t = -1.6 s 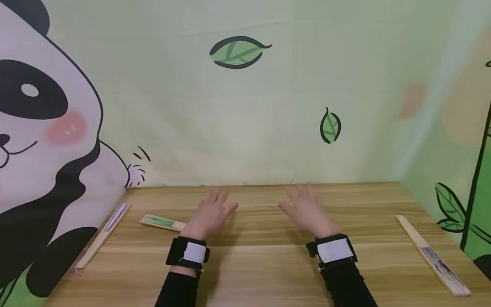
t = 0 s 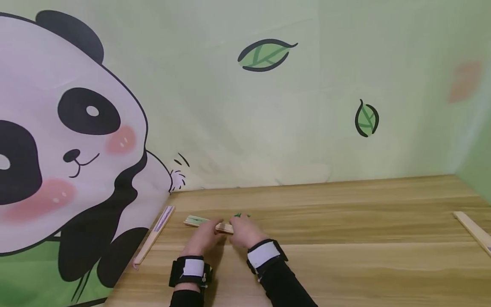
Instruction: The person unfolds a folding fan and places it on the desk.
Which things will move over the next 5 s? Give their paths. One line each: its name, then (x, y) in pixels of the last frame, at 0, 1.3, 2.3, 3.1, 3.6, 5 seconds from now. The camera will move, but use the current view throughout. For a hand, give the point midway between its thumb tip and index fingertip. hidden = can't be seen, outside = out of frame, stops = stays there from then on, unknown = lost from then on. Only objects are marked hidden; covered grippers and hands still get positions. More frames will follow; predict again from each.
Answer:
green folding fan with tassel: (213, 225) (225, 206) (290, 188) (312, 190) (309, 189) (304, 182)
left hand: (223, 222) (225, 203) (287, 193) (307, 194) (304, 193) (294, 191)
right hand: (230, 226) (241, 225) (294, 216) (308, 196) (306, 195) (307, 188)

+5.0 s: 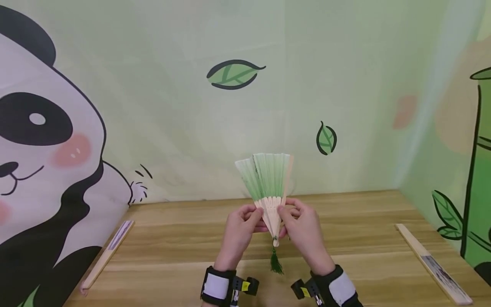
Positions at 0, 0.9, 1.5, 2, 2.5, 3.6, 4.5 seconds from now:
green folding fan with tassel: (269, 195) (271, 191) (272, 188) (271, 187) (271, 185) (267, 184) (269, 179)
left hand: (260, 204) (257, 202) (255, 202) (254, 202) (251, 201) (244, 198) (243, 197)
right hand: (272, 201) (280, 202) (283, 199) (285, 198) (287, 197) (286, 199) (290, 196)

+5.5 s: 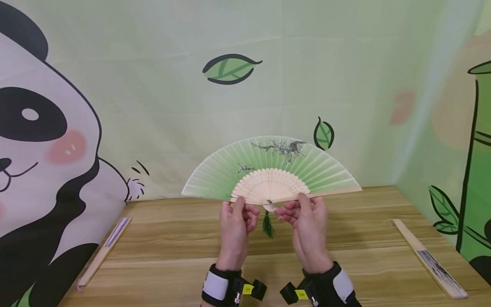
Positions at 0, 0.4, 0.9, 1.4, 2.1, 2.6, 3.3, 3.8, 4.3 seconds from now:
green folding fan with tassel: (270, 170) (272, 167) (272, 168) (283, 177) (327, 202) (326, 209) (326, 212) stops
left hand: (240, 193) (241, 192) (241, 190) (256, 195) (304, 210) (303, 212) (297, 219) (294, 220) (294, 215)
right hand: (293, 191) (295, 191) (294, 191) (307, 191) (346, 201) (343, 209) (340, 215) (342, 217) (362, 212)

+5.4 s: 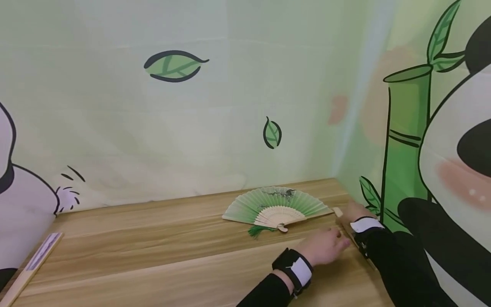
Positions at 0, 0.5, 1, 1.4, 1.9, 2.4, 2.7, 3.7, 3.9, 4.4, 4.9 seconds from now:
white floral folding fan: (356, 240) (360, 242) (344, 237) (328, 232) (284, 247) (260, 269) (245, 260) (217, 201) (220, 200) (213, 206) (211, 209)
left hand: (334, 232) (343, 242) (319, 219) (292, 208) (247, 222) (224, 242) (215, 241) (219, 223) (224, 221) (212, 211) (209, 211)

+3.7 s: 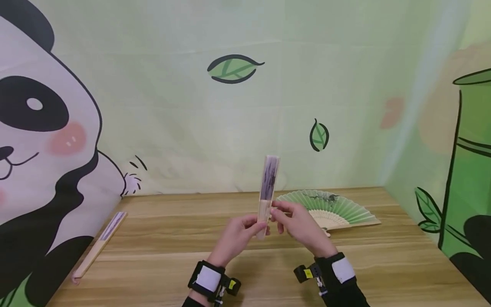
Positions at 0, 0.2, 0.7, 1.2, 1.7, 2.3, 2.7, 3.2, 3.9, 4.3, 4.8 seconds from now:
white floral folding fan: (266, 197) (270, 196) (262, 201) (261, 204) (261, 204) (259, 206) (260, 206) (262, 205) (260, 201) stops
left hand: (263, 218) (268, 217) (257, 206) (254, 206) (255, 210) (254, 208) (254, 210) (253, 209) (249, 206) stops

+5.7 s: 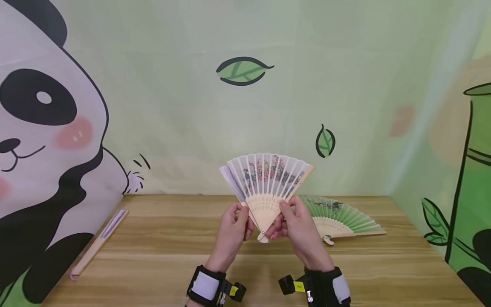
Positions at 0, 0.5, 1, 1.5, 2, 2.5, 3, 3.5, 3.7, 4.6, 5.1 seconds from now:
white floral folding fan: (265, 195) (265, 194) (264, 192) (263, 188) (262, 185) (262, 183) (262, 181) (264, 177) (265, 175) (246, 173) (228, 192)
left hand: (246, 206) (246, 205) (245, 204) (244, 204) (242, 201) (239, 201) (238, 198) (237, 195) (237, 196) (219, 192) (206, 204)
right hand: (275, 200) (275, 198) (276, 196) (281, 197) (283, 194) (285, 195) (288, 195) (290, 194) (292, 196) (273, 200) (253, 211)

